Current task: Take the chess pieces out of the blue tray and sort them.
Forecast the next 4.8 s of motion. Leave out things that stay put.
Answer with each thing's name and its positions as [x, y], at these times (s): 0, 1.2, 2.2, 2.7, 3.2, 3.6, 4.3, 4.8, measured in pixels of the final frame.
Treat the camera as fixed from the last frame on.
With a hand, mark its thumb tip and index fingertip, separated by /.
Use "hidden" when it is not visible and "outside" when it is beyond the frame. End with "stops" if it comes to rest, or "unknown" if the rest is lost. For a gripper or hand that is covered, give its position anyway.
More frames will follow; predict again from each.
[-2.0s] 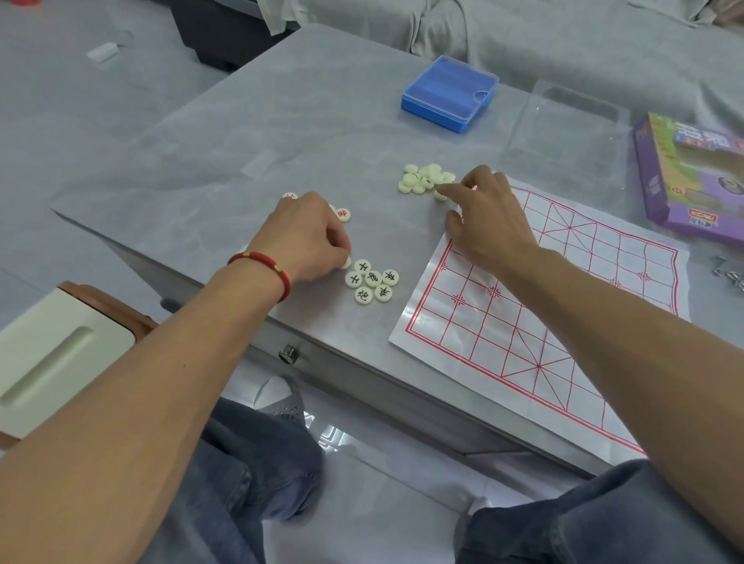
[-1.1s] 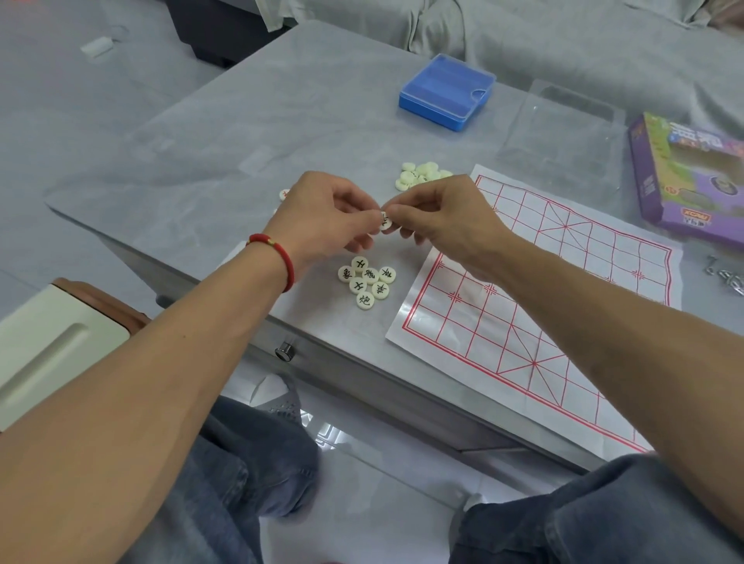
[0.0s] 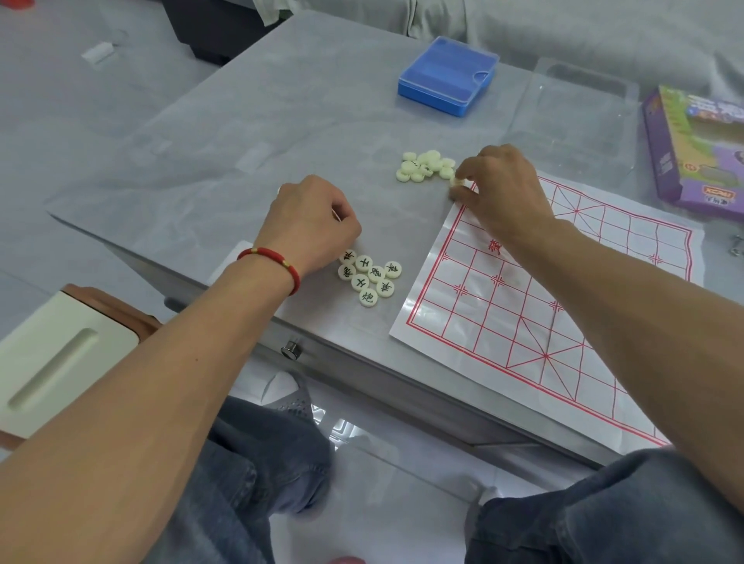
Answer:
round chess piece with red character: [456, 184] [273, 224] hidden hidden hidden hidden [289, 227] [289, 227]
round chess piece with black character: hidden [446, 172] [425, 174] [384, 224] [382, 254] stops
round chess piece with red character: hidden hidden hidden hidden hidden [411, 162] [311, 191] [339, 185]
left hand: [345, 218]/[354, 227] [274, 217]/[264, 213] [320, 191]/[334, 183] [377, 221]/[382, 215] [381, 237]/[392, 241] [364, 194]/[380, 188] [307, 184]/[309, 181] [329, 177]/[336, 177]
right hand: [456, 185]/[463, 177] [442, 183]/[442, 166] [425, 173]/[419, 165] [425, 202]/[421, 196] [407, 173]/[406, 151] [418, 160]/[416, 166] [434, 177]/[425, 179] [428, 188]/[424, 174]

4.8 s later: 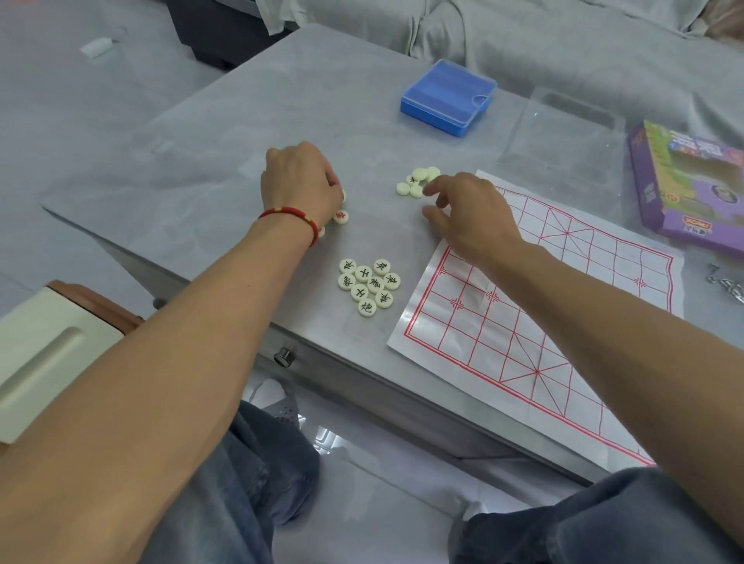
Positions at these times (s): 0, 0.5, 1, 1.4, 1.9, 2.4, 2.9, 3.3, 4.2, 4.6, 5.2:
round chess piece with red character: [417, 191] [402, 198] [384, 207] [338, 227] stops
round chess piece with black character: [403, 188] [403, 188] [403, 188] [403, 188] [408, 202] [402, 205] [376, 243] [371, 263] stops
round chess piece with black character: hidden hidden hidden hidden hidden hidden [415, 181] [411, 187] [404, 202] [389, 192] [342, 226]
left hand: [333, 187]/[339, 187] [356, 181]/[372, 178] [380, 202]/[381, 199] [332, 215]/[347, 217] [323, 188]/[336, 192] [384, 202]/[389, 197] [367, 234]/[375, 233] [364, 247]/[372, 254] [343, 194]/[362, 194] [390, 202]/[382, 195] [341, 224]/[348, 219]
right hand: [428, 203]/[425, 189] [423, 214]/[422, 205] [414, 194]/[418, 194] [440, 195]/[432, 192] [412, 207]/[407, 195] [410, 198]/[410, 191] [443, 181]/[435, 183] [425, 200]/[415, 175] [413, 204]/[401, 200] [377, 205]/[387, 180] [433, 204]/[420, 181]

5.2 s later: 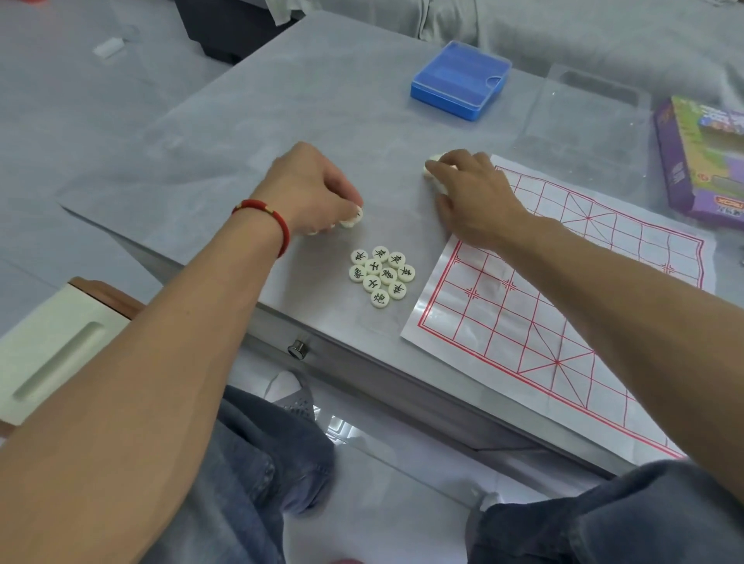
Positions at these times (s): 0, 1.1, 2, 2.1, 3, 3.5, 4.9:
round chess piece with black character: [352, 216] [371, 253] stops
round chess piece with black character: hidden [404, 195] [340, 265] stops
round chess piece with red character: hidden hidden [465, 190] [450, 190] [298, 191] [281, 198] [287, 201]
left hand: [352, 214]/[359, 209] [400, 190]/[393, 191] [336, 243]/[334, 247] [337, 223]/[339, 232] [288, 183]/[294, 181] [277, 185]/[272, 183] [386, 229]/[392, 236]
right hand: [445, 191]/[432, 168] [403, 178]/[400, 204] [460, 187]/[468, 184] [443, 198]/[455, 196] [446, 187]/[438, 184] [464, 187]/[466, 179] [458, 192]/[457, 160]

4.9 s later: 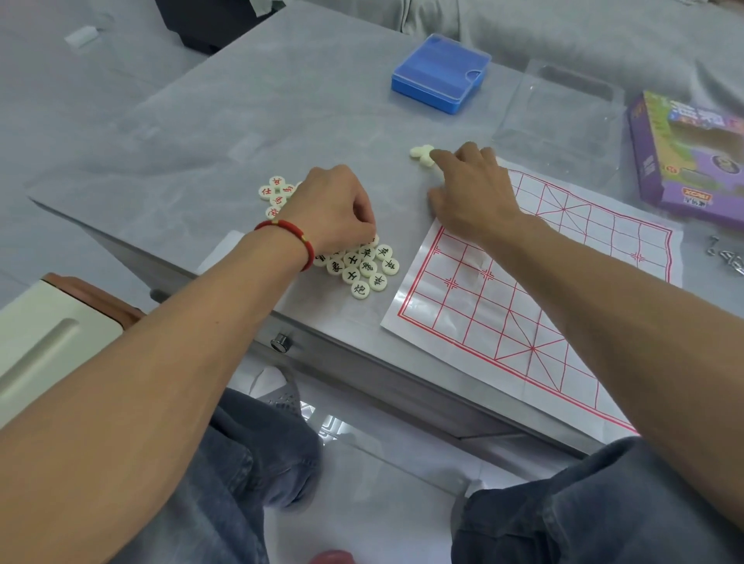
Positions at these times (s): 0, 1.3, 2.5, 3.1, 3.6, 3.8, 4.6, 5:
round chess piece with black character: hidden [321, 236] [317, 275] stops
round chess piece with red character: hidden [437, 161] [377, 196] [261, 210] hidden hidden hidden hidden
round chess piece with black character: hidden hidden hidden hidden [418, 157] [418, 157] [345, 219] [302, 256]
left hand: [366, 220]/[372, 227] [321, 229]/[329, 227] [363, 197]/[363, 185] [250, 199]/[249, 197] [265, 183]/[281, 175] [288, 187]/[303, 180] [336, 206]/[330, 206] [298, 245]/[309, 245]
right hand: [438, 184]/[437, 153] [465, 177]/[456, 183] [386, 191]/[383, 186] [442, 173]/[440, 159] [438, 151]/[441, 164] [430, 159]/[445, 166] [333, 216]/[341, 208] [413, 152]/[403, 154]

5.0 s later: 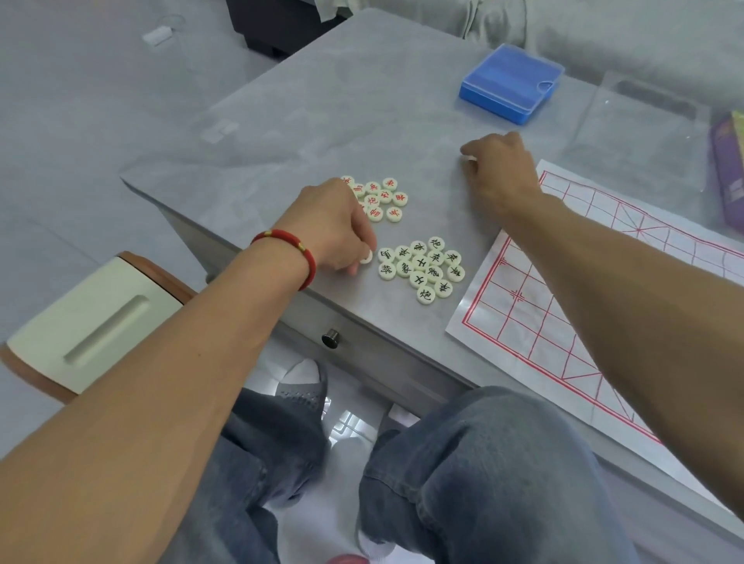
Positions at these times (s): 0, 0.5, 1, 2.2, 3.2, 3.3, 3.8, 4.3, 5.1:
round chess piece with black character: [365, 256] [377, 269] [377, 269] [377, 269] [377, 269] [377, 269] hidden hidden hidden
round chess piece with black character: [468, 157] [457, 196] [409, 215] [380, 253] [380, 253] hidden hidden hidden hidden
round chess piece with red character: [500, 158] [500, 158] [500, 158] [425, 201] hidden hidden hidden hidden hidden
paper chessboard with red grid: [615, 286] [615, 286] [615, 286] [615, 286] [615, 286] [615, 286] [615, 286] [629, 294] [634, 291]
left hand: [365, 244]/[376, 245] [359, 229]/[382, 225] [394, 219]/[398, 218] [419, 209]/[412, 200] [377, 218]/[382, 219] [392, 213]/[400, 216] [427, 231]/[456, 223] [454, 223]/[471, 218] [420, 233]/[442, 210]
right hand: [481, 161]/[469, 162] [465, 193]/[459, 185] [428, 207]/[428, 200] [434, 192]/[427, 205] [432, 207]/[427, 206] [454, 217]/[448, 213] [481, 272]/[476, 255] [523, 280]/[532, 246] [465, 252]/[462, 252]

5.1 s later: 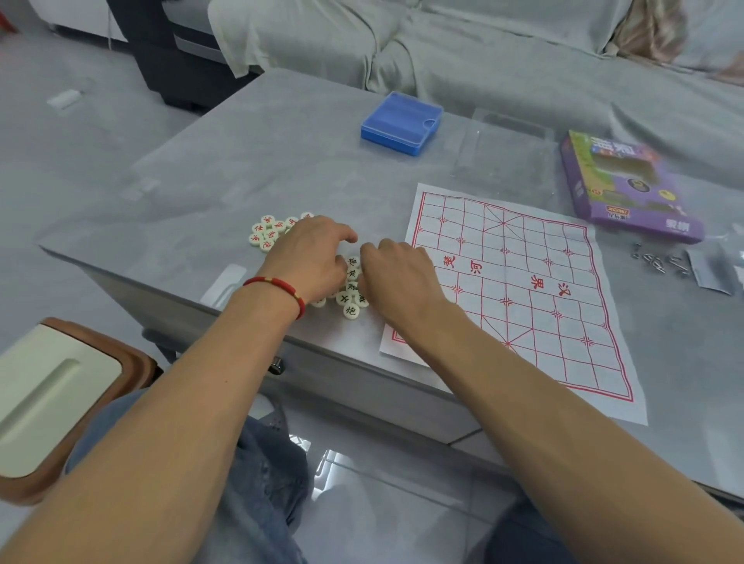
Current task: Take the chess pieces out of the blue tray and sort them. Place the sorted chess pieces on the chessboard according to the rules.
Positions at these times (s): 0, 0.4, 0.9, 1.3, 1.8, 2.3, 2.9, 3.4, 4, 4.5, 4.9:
round chess piece with black character: [363, 283] [459, 238] [498, 237] stops
round chess piece with black character: hidden hidden [363, 299] [367, 296] [371, 292] [398, 264] [481, 237] stops
round chess piece with black character: [351, 310] [351, 310] [351, 310] [351, 310] [351, 310] [351, 310] [351, 310] [389, 297] [434, 281] [526, 277] [538, 254]
round chess piece with black character: hidden hidden hidden hidden hidden hidden [318, 299] [318, 299] [333, 307] [344, 308] [441, 260]
left hand: [336, 255]/[353, 234] [373, 281]/[377, 243] [326, 283]/[320, 239] [315, 283]/[309, 242] [306, 283]/[295, 268] [299, 283]/[278, 259] [298, 286]/[276, 265] [324, 306]/[307, 280] [336, 312]/[325, 302] [347, 312]/[344, 299] [444, 261]/[441, 253]
right hand: [377, 266]/[374, 266] [452, 241]/[462, 240] [413, 254]/[414, 242] [359, 297]/[356, 285] [359, 290]/[355, 275] [400, 266]/[401, 258] [355, 291]/[362, 274] [334, 300]/[350, 279] [419, 280]/[426, 270] [512, 282]/[517, 266] [529, 258]/[530, 249]

